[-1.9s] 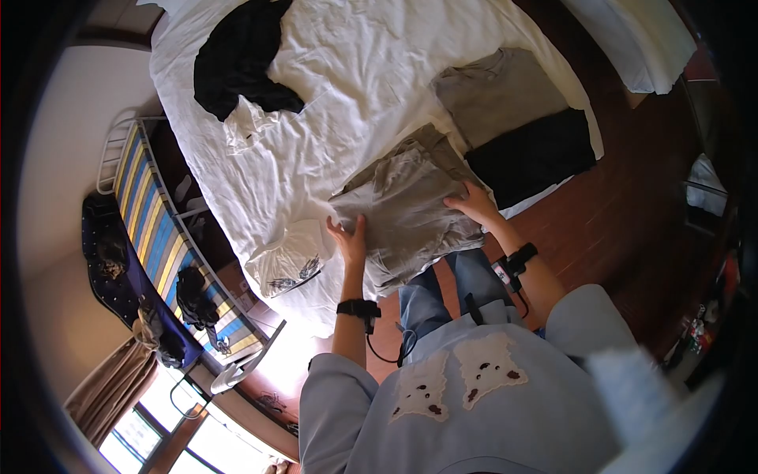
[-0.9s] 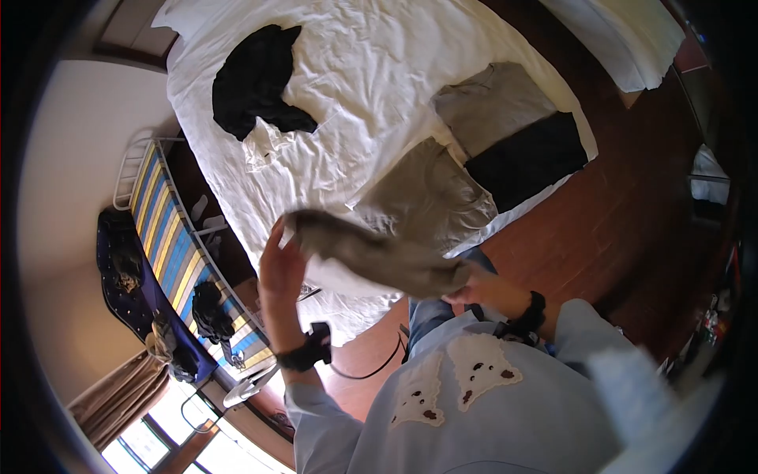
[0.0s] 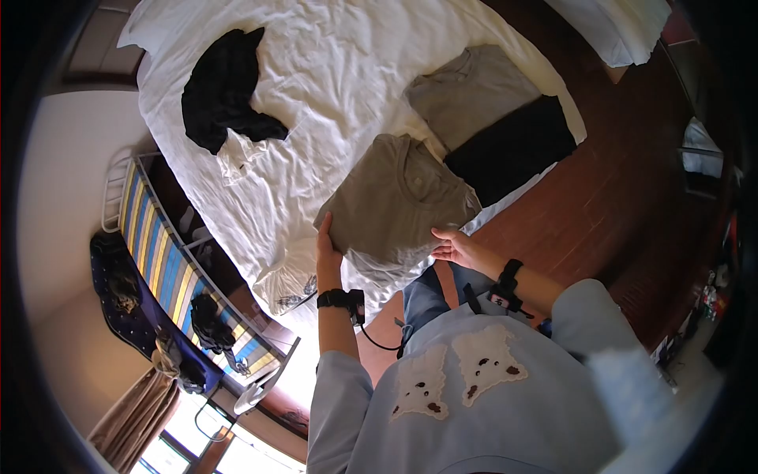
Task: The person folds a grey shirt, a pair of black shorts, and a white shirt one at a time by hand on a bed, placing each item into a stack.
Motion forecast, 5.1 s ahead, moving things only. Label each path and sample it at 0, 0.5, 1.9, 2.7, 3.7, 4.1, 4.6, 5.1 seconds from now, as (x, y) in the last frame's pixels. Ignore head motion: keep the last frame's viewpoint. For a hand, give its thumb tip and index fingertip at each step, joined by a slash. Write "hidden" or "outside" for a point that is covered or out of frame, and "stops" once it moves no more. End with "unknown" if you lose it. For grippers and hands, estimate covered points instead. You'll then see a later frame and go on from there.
folded grey shirt: (396, 201) (395, 200) (401, 209) (410, 207) (417, 206) stops
black shorts: (223, 90) (223, 90) (223, 90) (223, 90) (223, 90) (223, 90) (224, 94) (198, 251)
left hand: (330, 214)/(337, 212) (350, 229)/(342, 221) (358, 239)/(331, 237) (398, 145)/(399, 137) (374, 141)/(369, 140) (313, 224)/(312, 217) (358, 241)/(329, 222) (329, 226)/(311, 222)
right hand: (435, 229)/(432, 236) (423, 236)/(417, 234) (472, 216)/(483, 217) (486, 206)/(487, 208) (623, 269)/(623, 268) (457, 65)/(456, 63) (275, 145)/(277, 142) (245, 380)/(239, 391)

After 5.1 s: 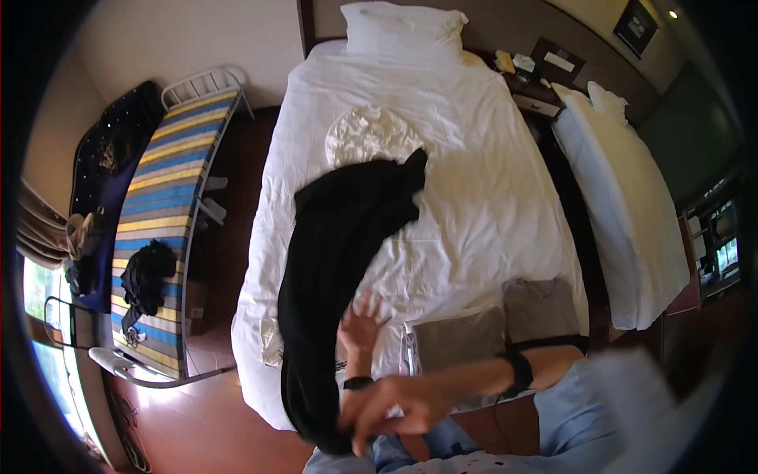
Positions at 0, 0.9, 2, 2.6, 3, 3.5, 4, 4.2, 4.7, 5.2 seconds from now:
black shorts: (338, 255) (388, 271) (405, 297) (429, 375) (470, 384) (435, 357) (418, 348) (428, 335) (419, 291) (419, 262)
left hand: (393, 334)/(372, 318) (272, 409)/(284, 349) (498, 438)/(480, 355) outside/(449, 419) outside/(520, 411) outside unknown
right hand: (376, 438)/(363, 450) (607, 357)/(574, 327) (451, 439)/(463, 381) (586, 463)/outside (598, 460)/(605, 468) outside/(620, 448) (650, 429)/(664, 403) (680, 404)/(694, 389) unknown

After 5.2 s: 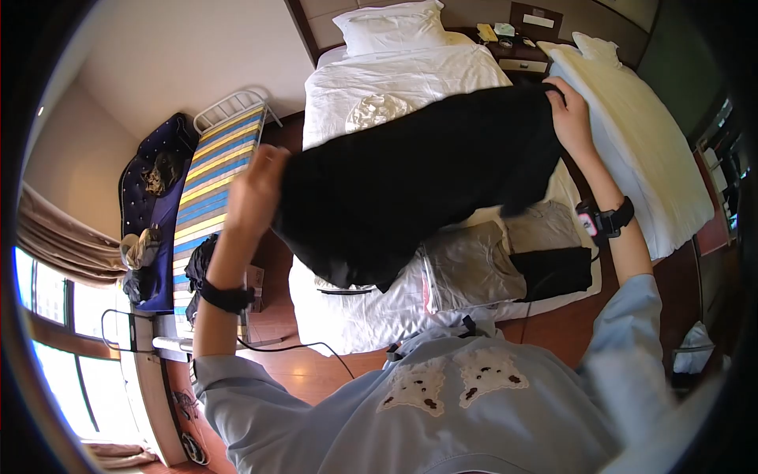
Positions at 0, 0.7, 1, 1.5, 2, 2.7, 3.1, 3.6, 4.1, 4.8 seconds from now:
black shorts: (409, 178) (414, 130) (441, 191) (473, 213) (453, 216) (456, 255) (459, 253) (476, 226) (494, 190) (498, 158)
left hand: (270, 172)/(285, 149) (147, 135)/(157, 106) (280, 135)/(285, 130) (375, 213)/(372, 210) (423, 189)/(451, 194) (465, 227)/(468, 211) (459, 206)/(463, 202) (457, 227)/(451, 212) (476, 246)/(457, 224) (475, 238)/(469, 229)
right hand: (548, 90)/(545, 82) (676, 90)/(673, 56) (611, 101)/(601, 93) (576, 133)/(556, 135) (434, 262)/(434, 240) (475, 225)/(484, 197) (483, 215)/(486, 207) (496, 167)/(500, 160) (536, 112)/(549, 109) (542, 46)/(557, 39)

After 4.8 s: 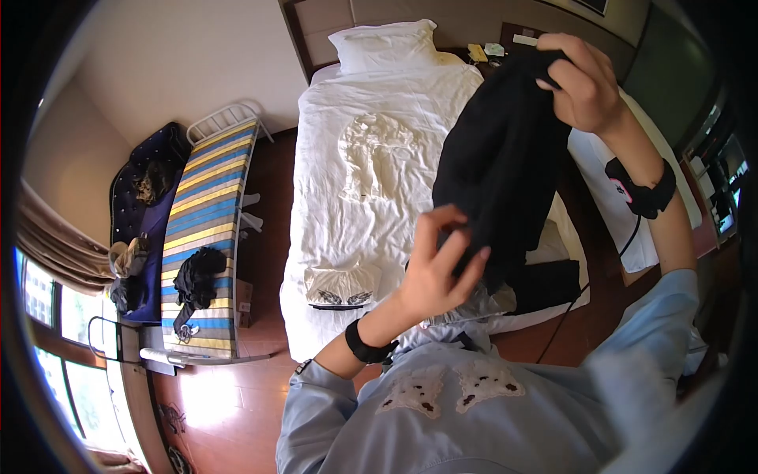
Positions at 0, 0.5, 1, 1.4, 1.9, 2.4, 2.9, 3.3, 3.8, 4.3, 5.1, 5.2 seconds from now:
black shorts: (497, 172) (494, 217) (494, 211) (459, 166) (418, 148) (447, 124) (475, 135) (416, 110) (441, 127) (447, 216) (449, 225) (446, 220)
left hand: (475, 246)/(470, 237) (453, 224)/(440, 205) (465, 211)/(455, 214) (356, 149)/(367, 124) (351, 139)/(329, 83) (384, 181)/(372, 157) (381, 211)/(382, 201) (199, 71)/(202, 76) (276, 161)/(277, 131) (399, 253)/(378, 197) (394, 233)/(393, 228) (377, 219)/(383, 218)
right hand: (538, 71)/(552, 66) (575, 169)/(572, 163) (541, 122)/(550, 117) (514, 69)/(514, 56) (445, 6)/outside outside outside outside (532, 3)/outside (442, 116)/(431, 115) (463, 128)/(453, 127) (465, 132)/(448, 126)

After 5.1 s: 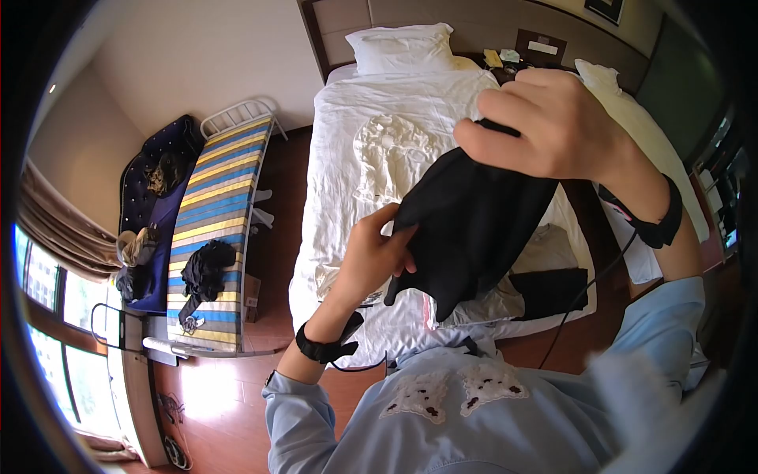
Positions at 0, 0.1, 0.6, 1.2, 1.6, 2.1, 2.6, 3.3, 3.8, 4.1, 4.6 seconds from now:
black shorts: (471, 225) (469, 220) (477, 170) (481, 154) (461, 165) (466, 160) (460, 214) (445, 186) (451, 213) (461, 218) (452, 198)
left hand: (415, 231)/(414, 227) (399, 217)/(405, 217) (394, 127)/(387, 113) outside/(451, 1) (390, 3)/(438, 12) (439, 172)/(422, 127) (367, 126)/(421, 130) (360, 122)/(415, 134) (367, 135)/(409, 143) (410, 190)/(408, 168) (390, 166)/(383, 140)
right hand: (491, 132)/(483, 130) (492, 136)/(478, 130) (515, 90)/(501, 47) (484, 2)/outside (463, 66)/(434, 32) (432, 32)/(433, 5) (494, 99)/(488, 114) (514, 175)/(494, 163) (528, 189)/(489, 169) (512, 195)/(488, 167) (536, 144)/(542, 128)

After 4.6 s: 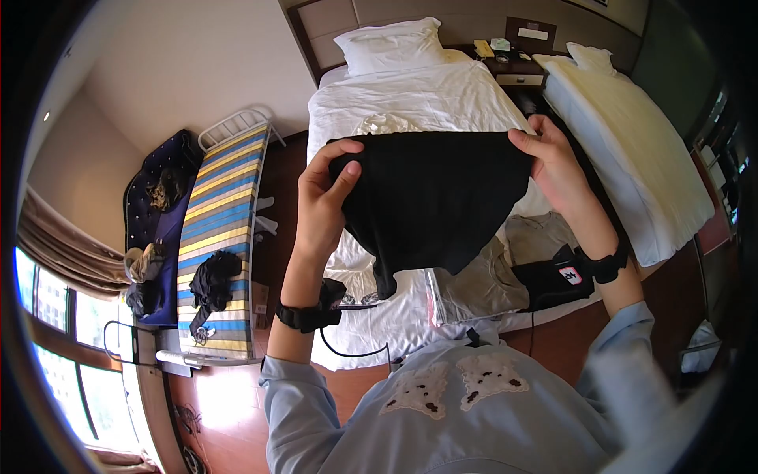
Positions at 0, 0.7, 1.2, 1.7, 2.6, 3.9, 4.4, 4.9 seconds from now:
black shorts: (429, 199) (426, 205) (425, 202) (452, 224) (479, 214) (474, 232) (477, 227) (438, 228)
left hand: (364, 173)/(354, 147) (353, 166)/(352, 138) (352, 175)/(346, 141) (435, 157)/(427, 130) (420, 212)/(419, 208) (423, 191)/(380, 143) (404, 202)/(387, 183) (409, 217)/(456, 211)
right hand: (515, 135)/(522, 117) (510, 141)/(499, 125) (504, 154)/(504, 138) (461, 180)/(457, 148) (472, 145)/(482, 134) (477, 169)/(497, 159) (478, 159)/(490, 143) (466, 253)/(450, 235)

